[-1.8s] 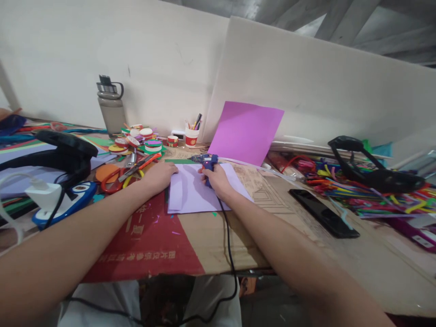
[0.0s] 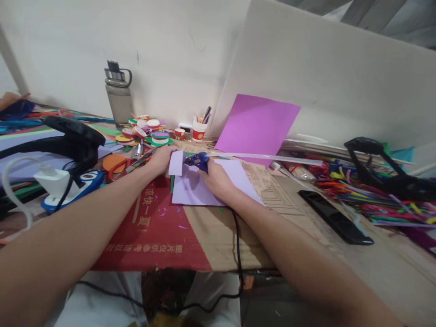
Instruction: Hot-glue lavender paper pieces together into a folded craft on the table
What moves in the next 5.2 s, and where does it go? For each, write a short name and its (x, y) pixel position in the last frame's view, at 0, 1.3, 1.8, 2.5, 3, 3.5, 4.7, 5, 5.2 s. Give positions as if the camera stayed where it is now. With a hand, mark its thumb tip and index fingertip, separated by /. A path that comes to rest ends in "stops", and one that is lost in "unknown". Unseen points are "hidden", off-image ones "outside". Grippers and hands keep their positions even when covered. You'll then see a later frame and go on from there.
lavender paper strip: (176, 163) (178, 150) (177, 141) (177, 144) (177, 143) (177, 141) stops

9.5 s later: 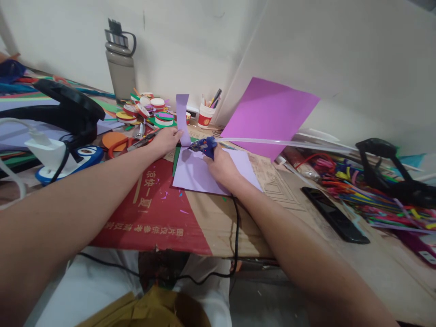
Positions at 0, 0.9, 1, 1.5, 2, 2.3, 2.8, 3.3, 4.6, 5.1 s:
blue hot glue gun: (207, 145) (209, 146) (210, 147) (210, 146) (220, 146) (218, 147) (215, 146) (215, 146) (228, 146) (228, 146)
lavender paper strip: (182, 119) (184, 123) (185, 124) (183, 118) (186, 120) (186, 122) (184, 120) (184, 121) (188, 137) (180, 141)
right hand: (206, 157)/(208, 148) (208, 157)/(209, 147) (208, 157)/(209, 147) (209, 157)/(210, 147) (215, 155)/(214, 155) (213, 156)/(213, 157) (210, 155)/(211, 156) (211, 155)/(213, 157) (223, 153)/(224, 151) (221, 152)/(222, 154)

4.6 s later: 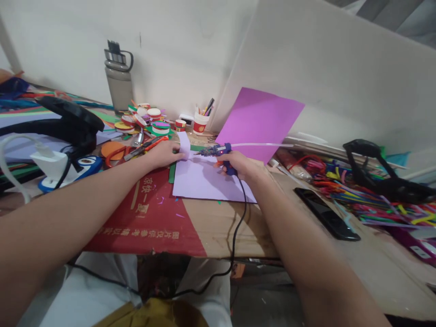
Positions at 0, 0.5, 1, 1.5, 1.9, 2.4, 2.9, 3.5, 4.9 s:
lavender paper strip: (184, 144) (176, 148) (177, 173) (177, 174) (177, 174) (177, 172) (177, 173) (177, 174) (180, 178)
left hand: (185, 156)/(183, 157) (181, 157)/(184, 156) (183, 159)/(187, 156) (187, 168)/(186, 152) (187, 168)/(187, 154) (186, 164)/(186, 154) unknown

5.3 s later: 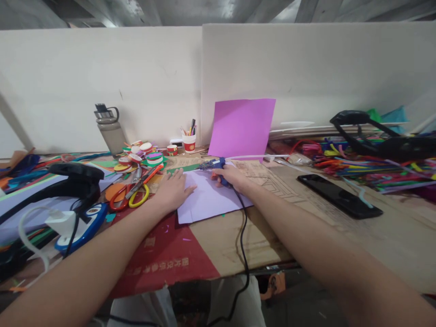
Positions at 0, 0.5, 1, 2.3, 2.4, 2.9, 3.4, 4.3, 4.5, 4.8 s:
blue hot glue gun: (217, 164) (217, 165) (216, 165) (216, 165) (216, 165) (217, 164) (217, 159) (216, 154) (216, 153) (214, 156)
lavender paper strip: (183, 200) (183, 202) (184, 202) (184, 201) (184, 201) (185, 198) (183, 196) (176, 195) (176, 194) (179, 193)
left hand: (196, 187)/(186, 179) (199, 194)/(187, 178) (196, 191)/(187, 179) (186, 187)/(180, 174) (184, 183)/(179, 173) (180, 171)/(176, 164) (188, 176)/(187, 170) (179, 164)/(179, 165) (182, 168)/(181, 167) (187, 177)/(186, 170)
right hand: (212, 171)/(213, 175) (212, 170)/(214, 175) (211, 171)/(213, 176) (211, 171)/(213, 175) (212, 171)/(213, 175) (213, 169)/(214, 172) (213, 164)/(212, 168) (210, 161)/(210, 162) stops

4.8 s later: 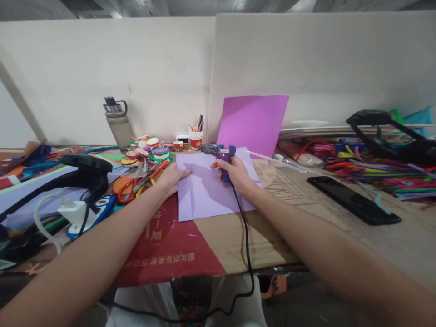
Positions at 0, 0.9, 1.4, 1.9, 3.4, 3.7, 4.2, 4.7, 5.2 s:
lavender paper strip: (185, 188) (182, 189) (181, 192) (179, 193) (185, 200) (186, 192) (187, 191) (192, 187) (193, 187)
lavender paper sheets: (215, 185) (213, 186) (213, 187) (212, 187) (214, 195) (214, 186) (215, 186) (221, 184) (221, 183)
left hand: (194, 173)/(193, 165) (192, 166)/(190, 163) (188, 163)/(188, 162) (185, 160)/(186, 162) (200, 186)/(196, 173) (196, 180)/(191, 169) (193, 188)/(193, 183) (200, 189)/(200, 182) (201, 186)/(201, 183)
right hand: (217, 160)/(217, 159) (215, 162)/(216, 161) (216, 159)/(216, 159) (215, 159)/(214, 160) (217, 163)/(216, 168) stops

